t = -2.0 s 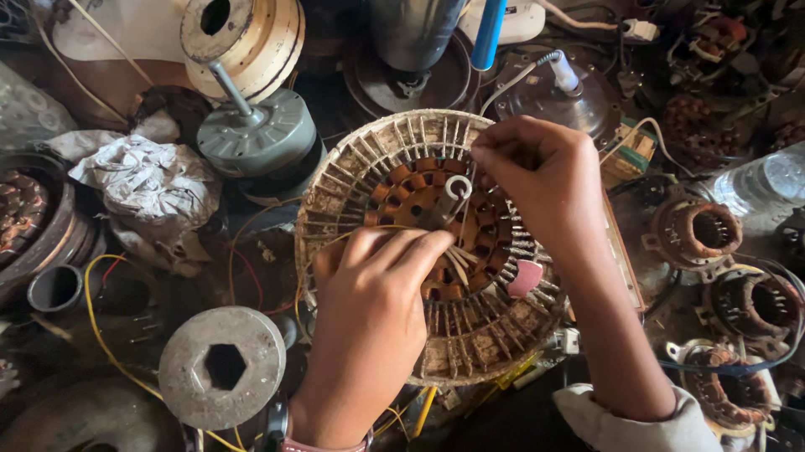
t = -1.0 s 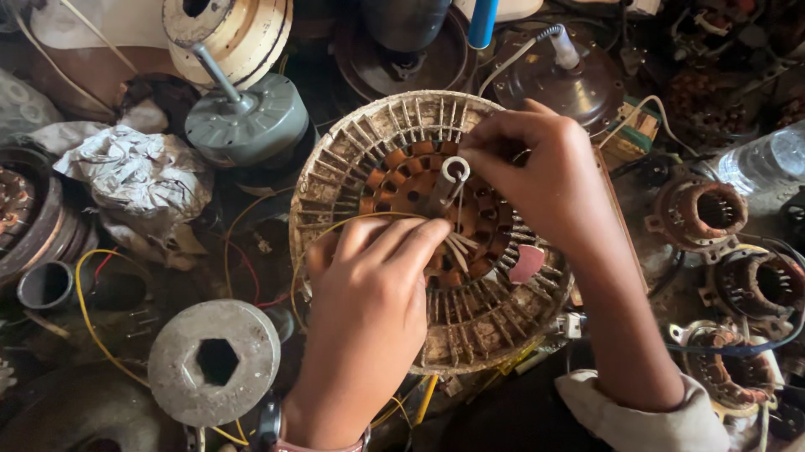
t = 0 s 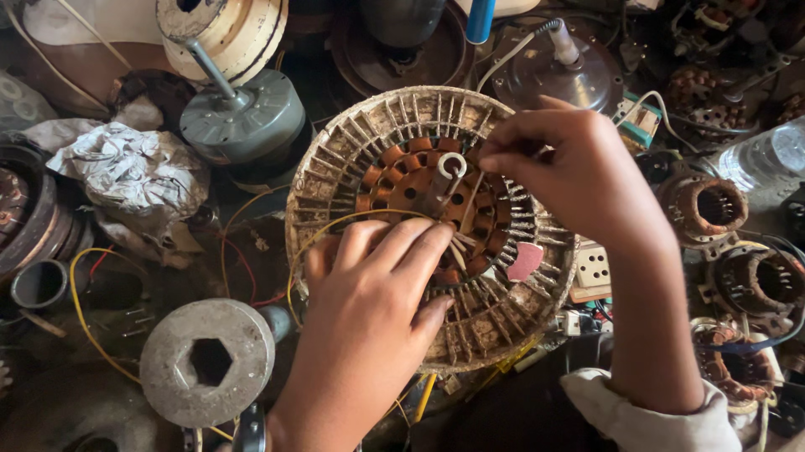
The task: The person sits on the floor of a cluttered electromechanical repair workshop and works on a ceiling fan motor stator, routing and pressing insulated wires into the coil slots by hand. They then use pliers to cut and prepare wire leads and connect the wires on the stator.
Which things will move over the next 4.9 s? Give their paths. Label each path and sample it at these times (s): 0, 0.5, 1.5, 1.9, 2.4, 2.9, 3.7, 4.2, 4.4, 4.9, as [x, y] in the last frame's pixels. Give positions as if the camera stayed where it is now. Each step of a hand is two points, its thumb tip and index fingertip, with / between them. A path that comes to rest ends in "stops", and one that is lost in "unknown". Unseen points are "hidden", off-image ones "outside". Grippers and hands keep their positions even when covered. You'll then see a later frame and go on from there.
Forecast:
white insulating sleeve on a thin lead wire: [472, 201] [470, 199] [522, 270] [548, 307] [443, 328] [466, 333] [468, 319] [477, 316] stops
left hand: [447, 306]/[444, 227] [441, 309]/[442, 227] [444, 306]/[445, 226] [420, 279]/[442, 208] [411, 273]/[442, 211] [413, 273]/[442, 213] stops
right hand: [485, 164]/[489, 144] [480, 162]/[484, 146] [618, 223]/[613, 196] [583, 370]/[602, 350] [452, 400]/[464, 381] [471, 399]/[489, 379] [485, 404]/[488, 369] [494, 392]/[491, 362] [495, 400]/[488, 371] [504, 392]/[495, 366]

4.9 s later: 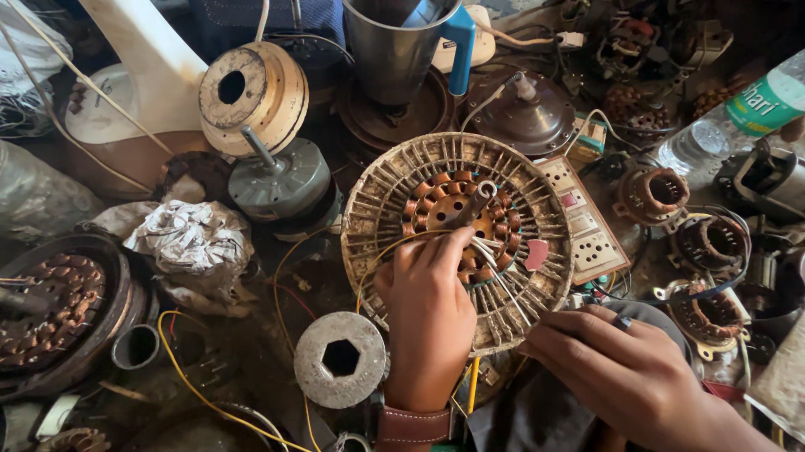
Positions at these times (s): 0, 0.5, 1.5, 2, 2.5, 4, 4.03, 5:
white insulating sleeve on a thin lead wire: [514, 303] [513, 303] [519, 282] [504, 286] [503, 283] [488, 282] [489, 281] [477, 262]
left hand: [455, 279]/[469, 227] [458, 280]/[468, 229] [457, 274]/[471, 227] [456, 279]/[466, 229] [458, 279]/[466, 229] [460, 281]/[467, 230] [463, 280]/[467, 230] [504, 336]/[506, 311]
right hand: [547, 356]/[537, 334] [546, 358]/[535, 335] [550, 300]/[560, 277] [524, 312]/[523, 293] [529, 318]/[524, 302] [497, 308]/[501, 295] [496, 308]/[501, 295] [498, 255]/[494, 230]

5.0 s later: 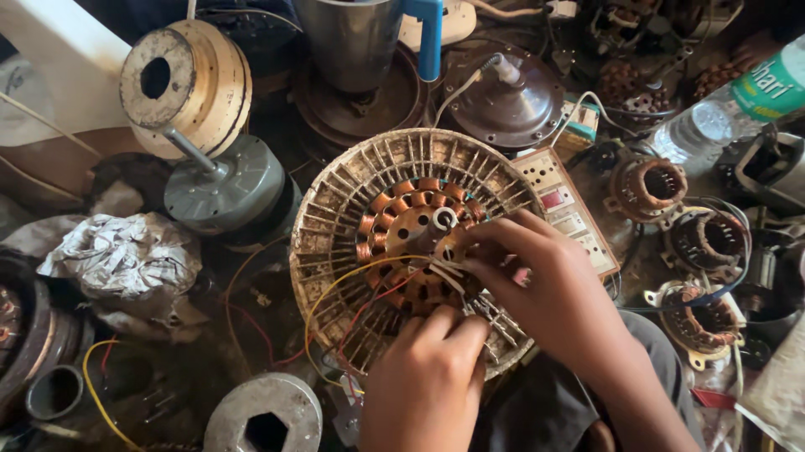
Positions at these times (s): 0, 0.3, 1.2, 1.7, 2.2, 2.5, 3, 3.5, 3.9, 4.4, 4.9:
left hand: [479, 361]/[480, 335] [472, 360]/[470, 322] [448, 323]/[445, 302] [451, 317]/[449, 298] [449, 296]/[435, 272] [454, 286]/[444, 255] [466, 310]/[460, 280] [446, 287]/[423, 274] [443, 285]/[425, 271] [442, 289]/[424, 265] [447, 289]/[430, 273]
right hand: [472, 272]/[468, 243] [445, 256]/[468, 241] [475, 248]/[448, 240] [475, 242]/[472, 218] [472, 250]/[457, 234] [464, 257]/[458, 235] [459, 249]/[459, 224] [458, 257]/[454, 241] [455, 267]/[453, 252] stops

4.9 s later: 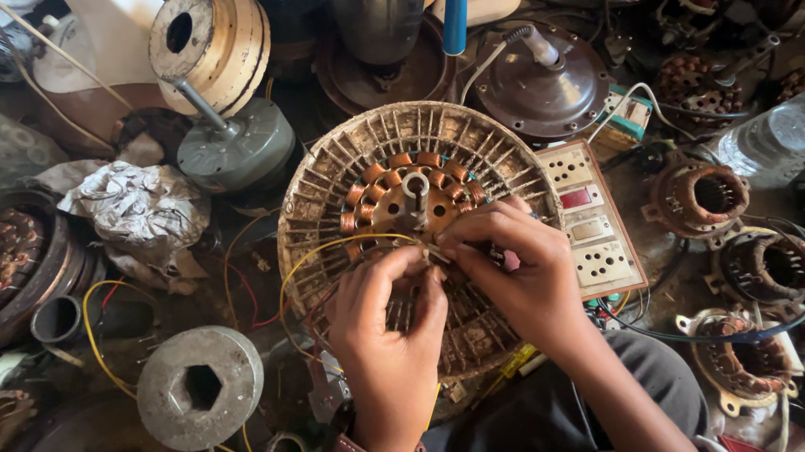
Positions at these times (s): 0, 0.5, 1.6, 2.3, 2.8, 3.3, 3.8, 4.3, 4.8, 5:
left hand: [436, 275]/[418, 254] [424, 287]/[411, 276] [406, 292]/[409, 312] [415, 302]/[433, 319] [419, 282]/[426, 302] [427, 257]/[412, 255] [427, 259]/[408, 239] [425, 260]/[412, 243] stops
right hand: [453, 252]/[451, 237] [455, 245]/[451, 225] [432, 226]/[446, 207] [425, 220]/[449, 199] [443, 222]/[441, 203] [444, 243]/[438, 223] [446, 247]/[438, 225] stops

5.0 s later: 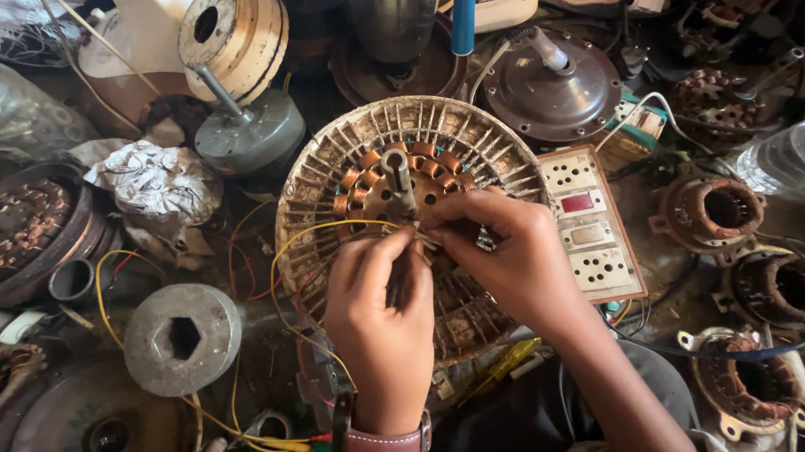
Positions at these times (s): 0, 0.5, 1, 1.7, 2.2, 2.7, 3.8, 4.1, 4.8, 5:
left hand: [417, 252]/[404, 234] [425, 258]/[416, 237] [418, 257]/[411, 234] [424, 245]/[415, 218] [425, 235]/[415, 218] [442, 239]/[426, 229] [433, 248]/[424, 225] [433, 251]/[425, 226] [429, 248]/[425, 231] [420, 243]/[416, 216]
right hand: [443, 241]/[435, 213] [437, 234]/[443, 195] [429, 233]/[428, 207] [441, 227]/[440, 201] [448, 224]/[449, 208] [448, 227]/[451, 213] [447, 230]/[450, 221] [446, 239]/[448, 217] [445, 238]/[454, 222] [451, 234]/[454, 222]

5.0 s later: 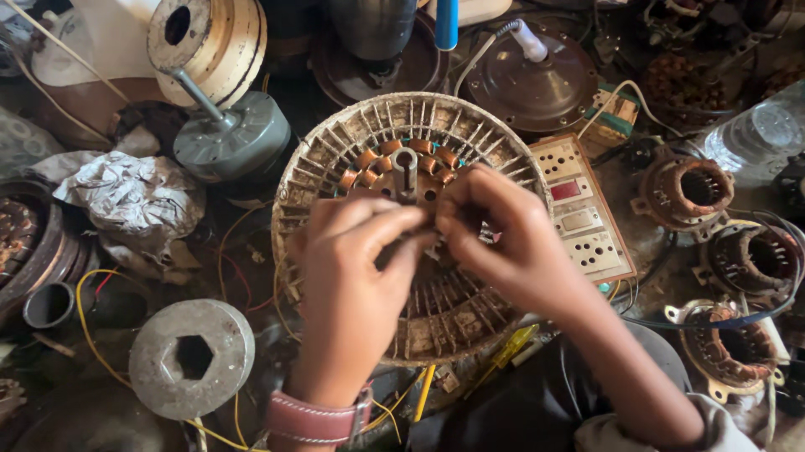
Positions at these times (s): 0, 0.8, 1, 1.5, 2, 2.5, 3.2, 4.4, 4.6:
yellow insulated lead wire: [280, 261] hidden hidden hidden hidden hidden [375, 248] stops
left hand: [422, 240]/[417, 213] [398, 252]/[403, 232] [403, 247]/[408, 227] [408, 245]/[410, 222] [406, 244]/[400, 223] [406, 240]/[400, 225] [395, 264]/[387, 242] stops
right hand: [450, 228]/[453, 217] [464, 255]/[452, 232] [465, 256]/[451, 233] [479, 235]/[464, 213] [472, 233]/[450, 212] [454, 257]/[439, 222] [460, 251]/[455, 227] [445, 251]/[436, 228] [452, 252]/[444, 230]

